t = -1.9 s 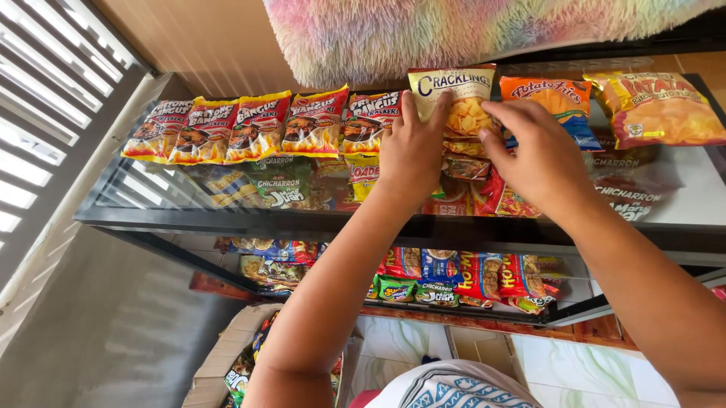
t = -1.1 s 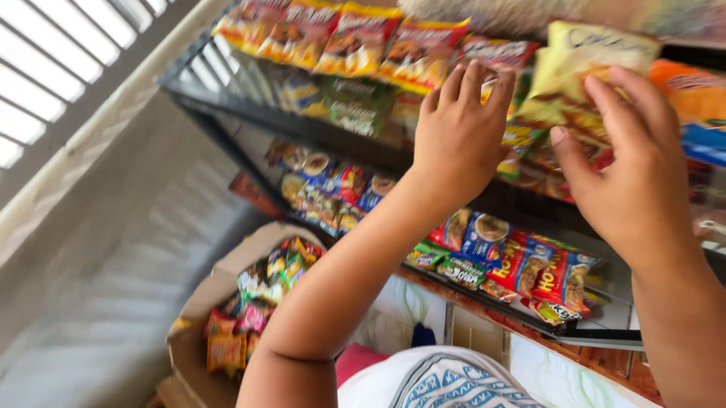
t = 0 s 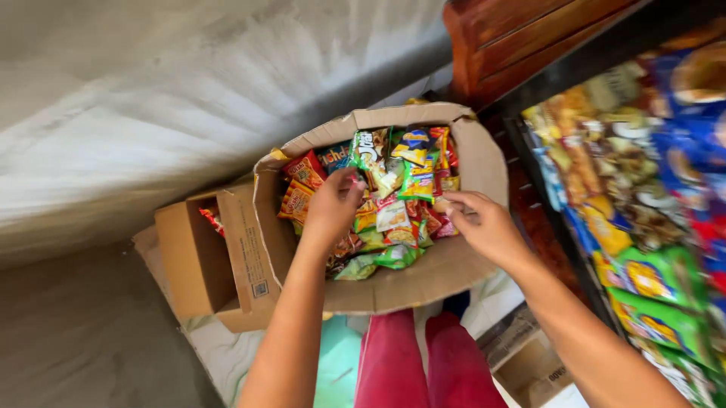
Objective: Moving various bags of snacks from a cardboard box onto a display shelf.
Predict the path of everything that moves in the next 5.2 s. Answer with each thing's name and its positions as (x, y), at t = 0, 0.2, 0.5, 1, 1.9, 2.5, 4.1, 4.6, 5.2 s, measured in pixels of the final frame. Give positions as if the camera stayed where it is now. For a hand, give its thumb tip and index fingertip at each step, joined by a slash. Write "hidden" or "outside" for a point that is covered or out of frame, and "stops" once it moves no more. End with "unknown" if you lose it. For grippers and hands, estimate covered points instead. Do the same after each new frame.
green Mang Juan chicharron bag: (370, 148) (370, 148) (370, 148) (370, 160) (454, 249) (572, 317) outside hidden hidden
left hand: (365, 188)/(355, 172) (362, 185)/(355, 172) (377, 173)/(378, 173) (366, 164)/(360, 158) (458, 248)/(447, 230) (562, 286)/(564, 268) outside unknown
right hand: (449, 213)/(446, 198) (424, 188)/(420, 180) (403, 164)/(402, 148) (396, 169)/(399, 164) (472, 240)/(468, 221) (599, 309)/(605, 281) outside unknown

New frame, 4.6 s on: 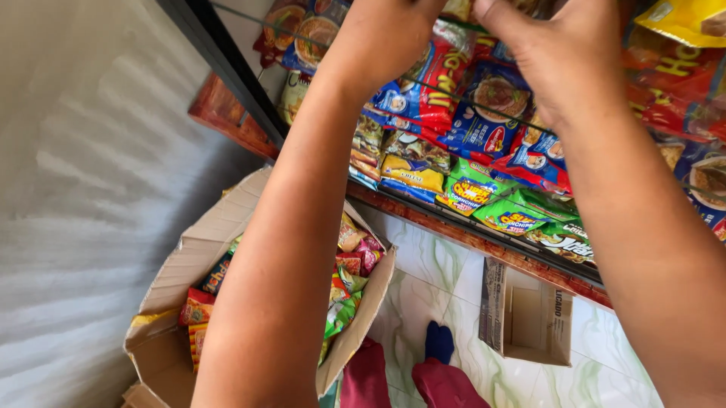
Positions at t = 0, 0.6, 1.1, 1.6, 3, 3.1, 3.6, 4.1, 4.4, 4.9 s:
dark blue and yellow Piattos bag: (267, 213) (267, 213) (267, 213) (271, 205) (294, 237) (284, 223) outside outside outside outside

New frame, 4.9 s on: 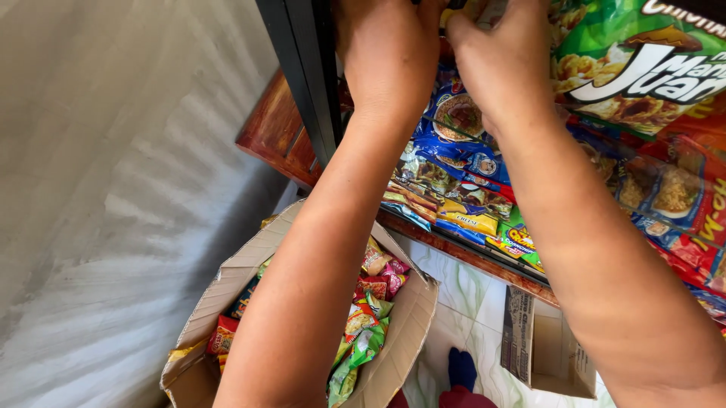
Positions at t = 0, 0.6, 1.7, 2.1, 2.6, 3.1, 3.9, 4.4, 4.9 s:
dark blue and yellow Piattos bag: (449, 11) (441, 26) hidden hidden hidden hidden outside stops
green Super Crunch corn chips bag: (311, 265) (311, 265) (311, 265) (320, 250) (326, 305) (344, 381) outside outside outside
left hand: outside (428, 19)/(418, 28) (276, 295)/(269, 290) (319, 277)/(304, 268) (321, 303)/(316, 300) (336, 363)/(324, 342) outside outside outside
right hand: (453, 19)/outside (448, 42)/(443, 13) (336, 275)/(328, 262) (338, 269)/(345, 244) (331, 312)/(333, 298) (351, 391)/(354, 353) outside outside outside

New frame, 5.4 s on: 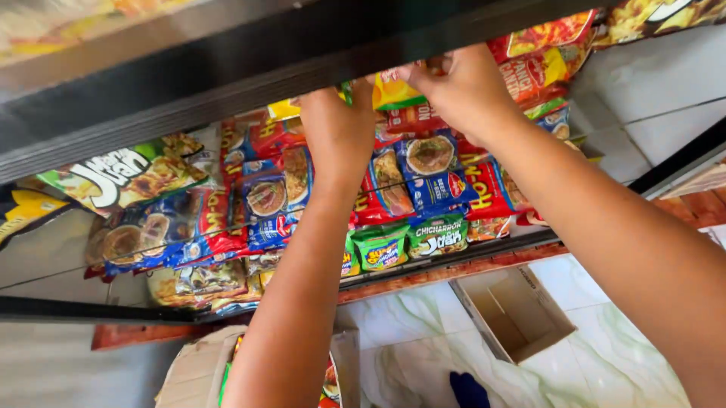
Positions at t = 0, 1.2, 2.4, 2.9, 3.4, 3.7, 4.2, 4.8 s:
green Super Crunch corn chips bag: (386, 91) (321, 153) stops
green Super Crunch corn chips bag: (249, 391) (249, 391) (242, 389) (242, 397) outside outside outside (380, 174)
left hand: (366, 75)/(349, 51) (312, 251)/(273, 238) (265, 396)/(247, 399) outside outside outside outside (354, 202)/(307, 160)
right hand: (402, 71)/(406, 38) (379, 242)/(384, 208) (266, 390)/(254, 371) (253, 407)/(250, 396) outside outside (211, 363)/(205, 329) (402, 174)/(413, 129)

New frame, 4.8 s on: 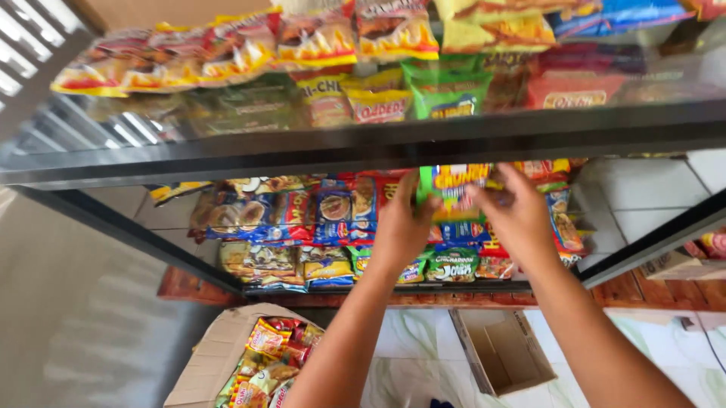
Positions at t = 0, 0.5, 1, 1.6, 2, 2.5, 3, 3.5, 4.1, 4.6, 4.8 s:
green Super Crunch corn chips bag: (456, 187) (447, 155) (443, 159) hidden hidden hidden hidden hidden hidden (461, 166) (461, 166)
cream Oishi Cracklings bag: (255, 394) (255, 394) (255, 394) (255, 394) (255, 394) (265, 377) (270, 394) (259, 382) outside outside outside
left hand: (437, 199)/(416, 169) (437, 143)/(420, 125) (446, 161)/(414, 136) (347, 291)/(309, 274) (264, 380)/(255, 375) (266, 392)/(265, 404) (276, 389)/(275, 394) (259, 379)/(248, 378) outside/(260, 405) outside/(253, 396) (220, 376)/(240, 369)
right hand: (469, 190)/(480, 167) (451, 141)/(459, 132) (452, 162)/(463, 133) (381, 282)/(379, 258) (285, 361)/(273, 346) (289, 379)/(284, 365) (298, 392)/(275, 389) (258, 366)/(260, 360) (279, 396)/(278, 388) (279, 375)/(267, 368) (294, 336)/(291, 339)

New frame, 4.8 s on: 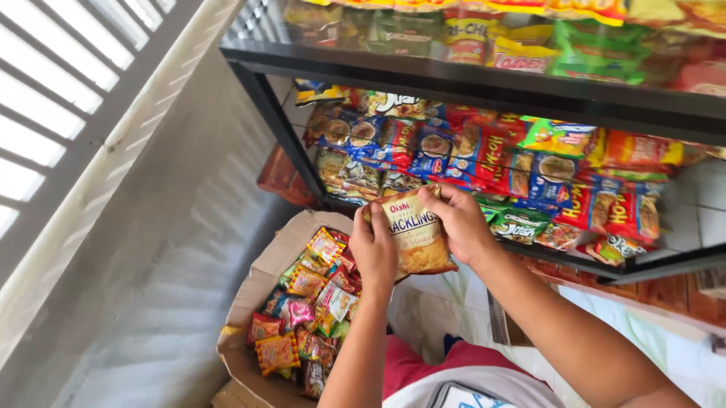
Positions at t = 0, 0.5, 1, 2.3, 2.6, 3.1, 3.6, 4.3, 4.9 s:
cream Oishi Cracklings bag: (413, 233) (436, 189) (590, 119) outside outside outside hidden hidden hidden
striped orange Oishi prawn crackers bag: (277, 352) (277, 352) (277, 352) (277, 352) (277, 352) (277, 352) (277, 352) (277, 352) (298, 316)
left hand: (376, 206)/(381, 210) (408, 145)/(406, 151) (550, 115)/(541, 92) outside outside outside (373, 157)/(351, 144) (245, 325)/(247, 322) (293, 325)/(289, 332)
right hand: (425, 196)/(419, 199) (459, 153)/(461, 147) (668, 83)/(677, 59) outside outside outside (460, 137)/(447, 117) (298, 275)/(292, 275) (298, 310)/(293, 302)

